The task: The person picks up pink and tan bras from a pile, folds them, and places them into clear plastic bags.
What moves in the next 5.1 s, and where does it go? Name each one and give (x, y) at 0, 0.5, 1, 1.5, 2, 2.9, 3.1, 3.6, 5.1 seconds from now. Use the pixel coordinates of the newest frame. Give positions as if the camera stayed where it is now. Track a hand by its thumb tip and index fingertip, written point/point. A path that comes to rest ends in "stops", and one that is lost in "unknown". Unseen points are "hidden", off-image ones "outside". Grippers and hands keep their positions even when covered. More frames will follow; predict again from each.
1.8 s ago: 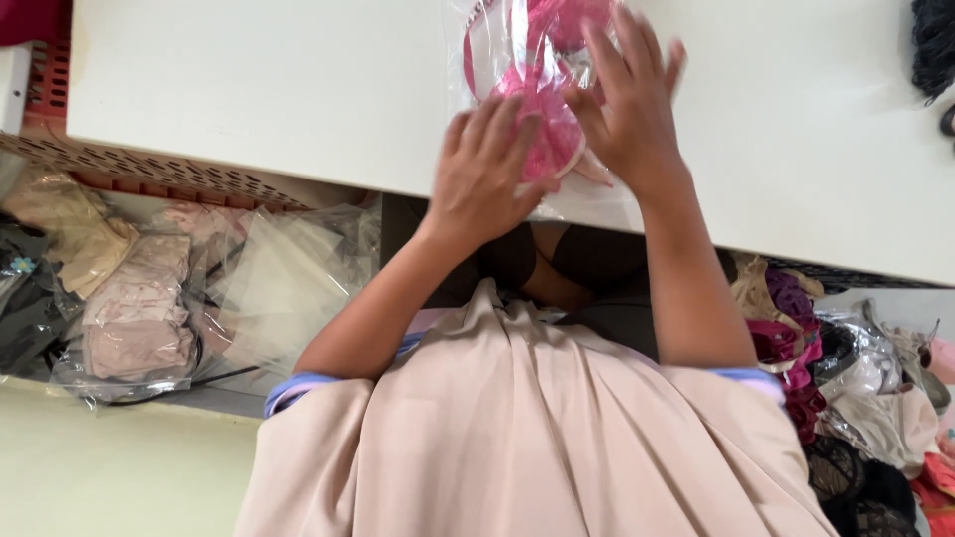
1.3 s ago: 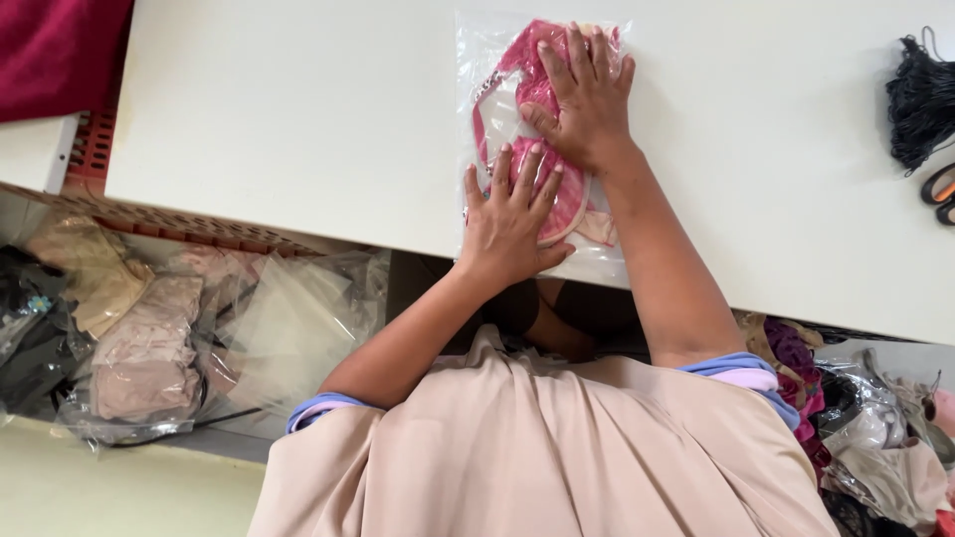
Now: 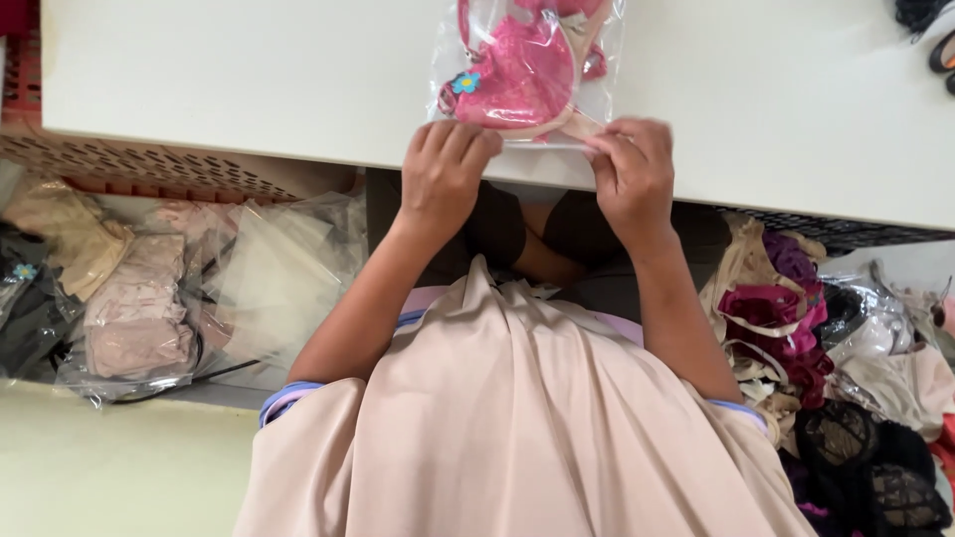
pink bra in clear plastic bag: (530, 33) (527, 43) stops
left hand: (504, 136)/(494, 139) (505, 148)/(493, 152) (533, 154)/(533, 160) (542, 155)/(543, 160) (561, 153)/(560, 159) (562, 162)/(562, 161) (559, 162)/(559, 162) (556, 160)/(559, 160) (571, 160)/(567, 160)
right hand: (582, 143)/(587, 138) (584, 156)/(588, 161) (590, 163)/(602, 167) (600, 157)/(606, 167) (575, 154)/(585, 163) (572, 155)/(581, 166) (571, 157)/(581, 167) (576, 162)/(584, 163) (579, 154)/(588, 166)

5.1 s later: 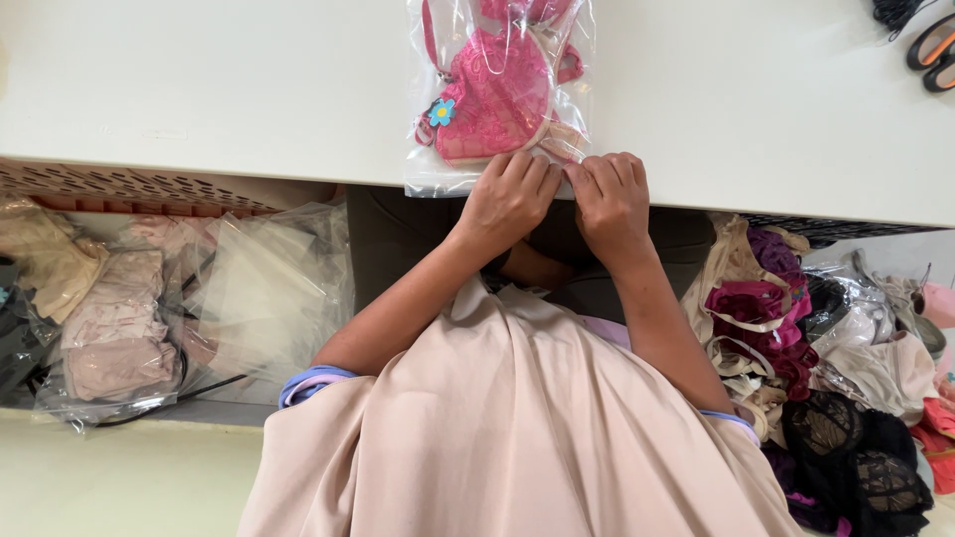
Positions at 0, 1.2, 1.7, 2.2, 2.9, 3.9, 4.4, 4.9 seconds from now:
left hand: (553, 167)/(549, 166) (553, 171)/(551, 166) (552, 169)/(552, 166) (552, 170)/(552, 164) (535, 170)/(533, 170) (525, 168)/(524, 174) (526, 169)/(523, 174) (529, 171)/(529, 169)
right hand: (560, 161)/(571, 172) (560, 165)/(568, 173) (561, 164)/(566, 171) (570, 169)/(580, 178) (573, 166)/(578, 167) (540, 159)/(550, 171) (540, 168)/(558, 184) (539, 164)/(552, 177)

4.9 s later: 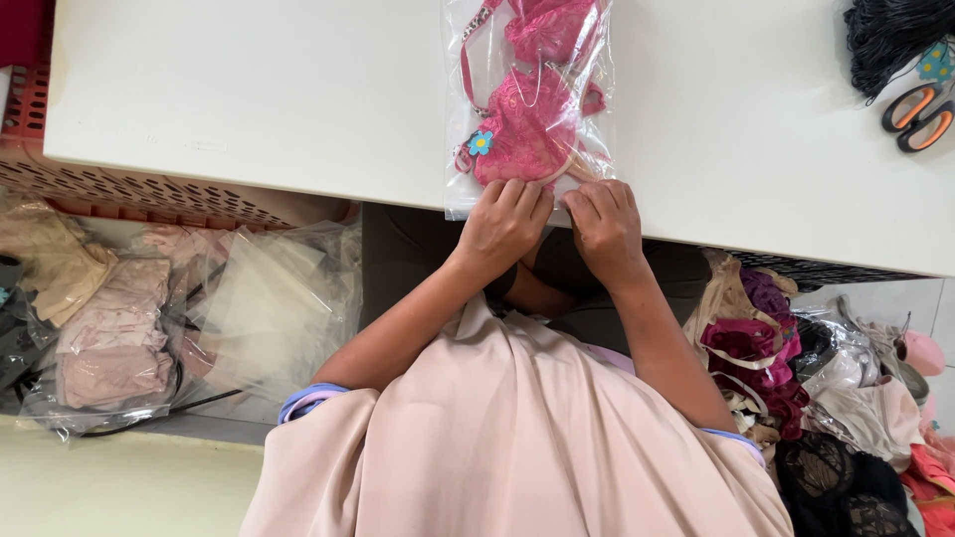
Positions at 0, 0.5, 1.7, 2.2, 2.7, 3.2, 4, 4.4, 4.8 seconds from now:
pink bra in clear plastic bag: (531, 84) (532, 81) (529, 83) (530, 84) (525, 81) (499, 92) (493, 87) (500, 83) (499, 91)
left hand: (545, 193)/(544, 191) (545, 195)/(546, 188) (547, 194)/(545, 193) (548, 196)/(550, 192) (515, 182)/(513, 187) (491, 192)/(492, 200) (494, 189)/(497, 197) (482, 184)/(482, 191) (471, 190)/(470, 197)
right hand: (556, 187)/(567, 200) (556, 188)/(563, 193) (554, 188)/(563, 197) (558, 189)/(563, 198) (538, 192)/(554, 186) (493, 201)/(505, 199) (497, 198)/(505, 199) (507, 190)/(510, 189) (478, 201)/(487, 194)

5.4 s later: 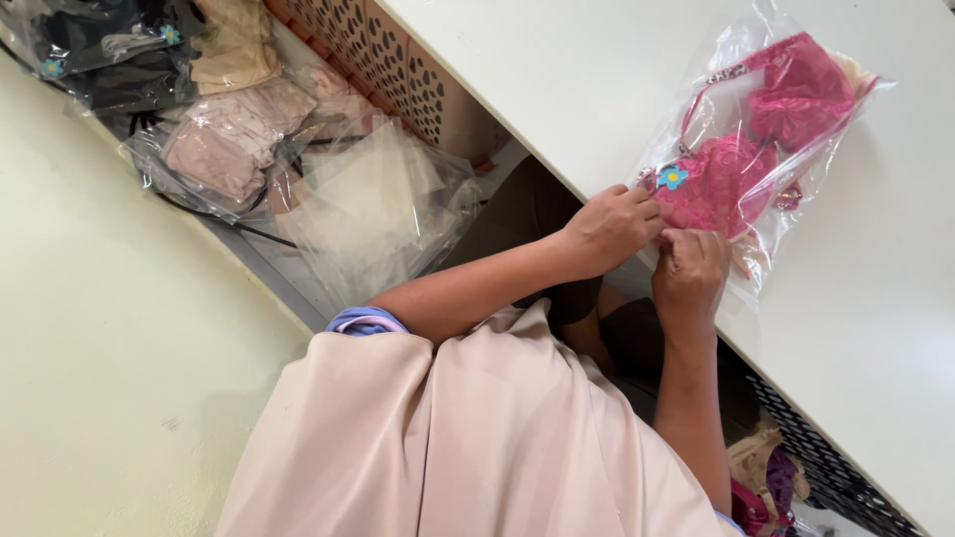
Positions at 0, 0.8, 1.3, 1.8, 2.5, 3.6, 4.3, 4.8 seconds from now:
left hand: (655, 219)/(650, 226) (637, 211)/(626, 207) (639, 208)/(626, 212) (627, 211)/(626, 203) (633, 216)/(629, 214) (629, 192)/(604, 185) (611, 177)/(591, 174) (615, 182)/(596, 175)
right hand: (661, 226)/(660, 236) (642, 213)/(650, 218) (642, 209)/(645, 217) (648, 214)/(655, 214) (644, 207)/(644, 214) (669, 221)/(676, 230) (713, 262)/(723, 279) (729, 269)/(722, 274)

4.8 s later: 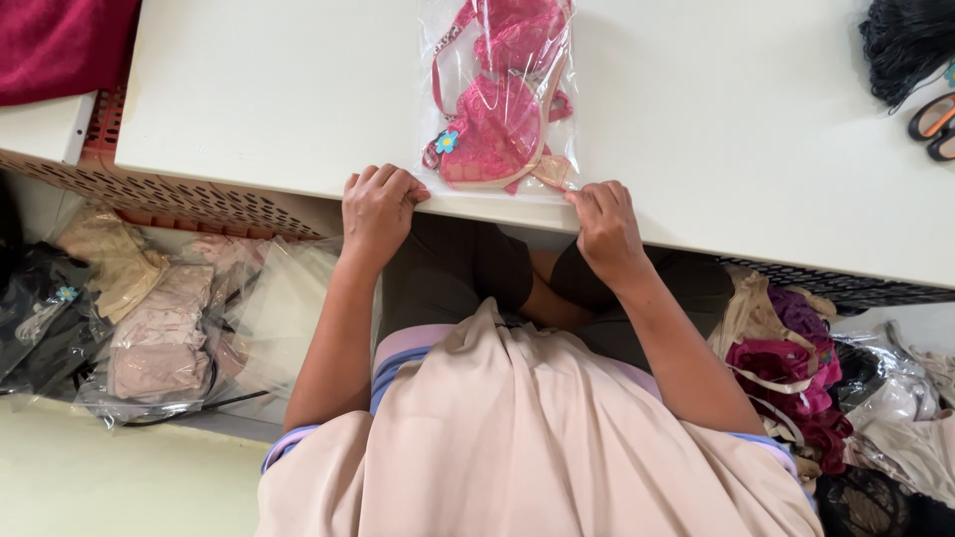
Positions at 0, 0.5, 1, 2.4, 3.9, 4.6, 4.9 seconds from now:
pink bra in clear plastic bag: (500, 88) (515, 90) (521, 97) (571, 158) (567, 154) (537, 168) (580, 97)
left hand: (432, 189)/(415, 194) (463, 177)/(451, 139) (518, 206)/(485, 149) (477, 184)/(480, 161) (461, 149)/(456, 164) (444, 153)/(448, 162) (428, 126)/(450, 84)
right hand: (569, 192)/(570, 199) (580, 149)/(591, 119) (560, 125)/(602, 94) (570, 183)/(609, 125) (692, 168)/(710, 138) (624, 178)/(647, 183) (695, 61)/(716, 47)

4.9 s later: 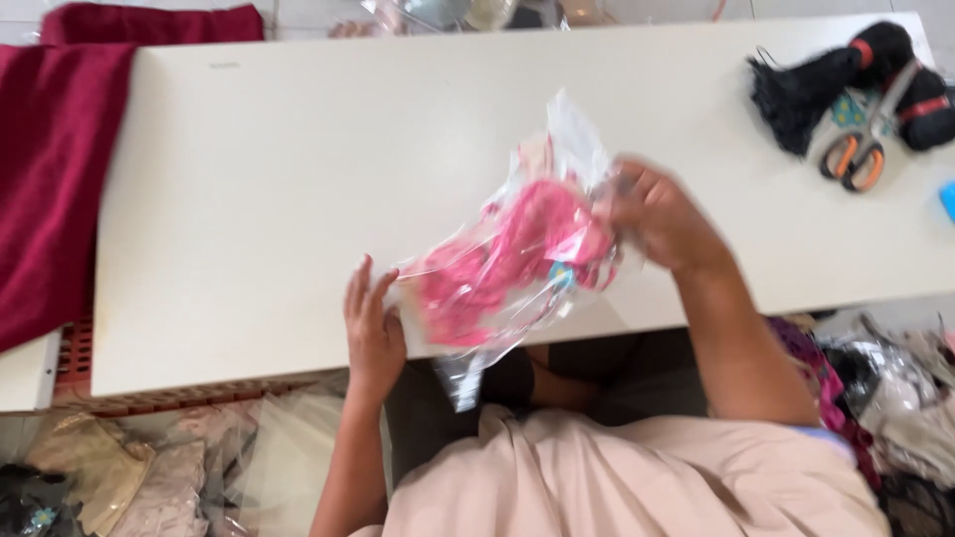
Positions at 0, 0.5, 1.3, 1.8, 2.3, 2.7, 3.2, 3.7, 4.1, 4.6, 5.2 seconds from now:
pink bra in clear plastic bag: (510, 257) outside hidden hidden hidden hidden hidden hidden hidden hidden hidden
bunch of beige and cream bras: (727, 517) (727, 517) (727, 517) (727, 517) outside outside (827, 496) (797, 476) outside (903, 527) (903, 527)
tan bra: hidden hidden hidden hidden hidden hidden hidden (918, 477) (918, 477) (918, 477) (779, 390)
left hand: (389, 309)/(398, 274) (392, 293)/(402, 272) (428, 334)/(449, 319) (600, 398)/(617, 403) (573, 420)/(589, 412) (576, 423)/(594, 418) (557, 439)/(571, 430) (513, 444)/(522, 435) (519, 443)/(530, 432) (512, 448)/(520, 435) (510, 431)/(516, 416)
right hand: (595, 207)/(607, 191) outside (797, 438)/(843, 436) (757, 489)/(771, 489) (795, 483)/(792, 489) outside (693, 405)/(701, 396) (692, 410)/(711, 411) outside (799, 430)/(786, 419) (723, 408)/(733, 395)

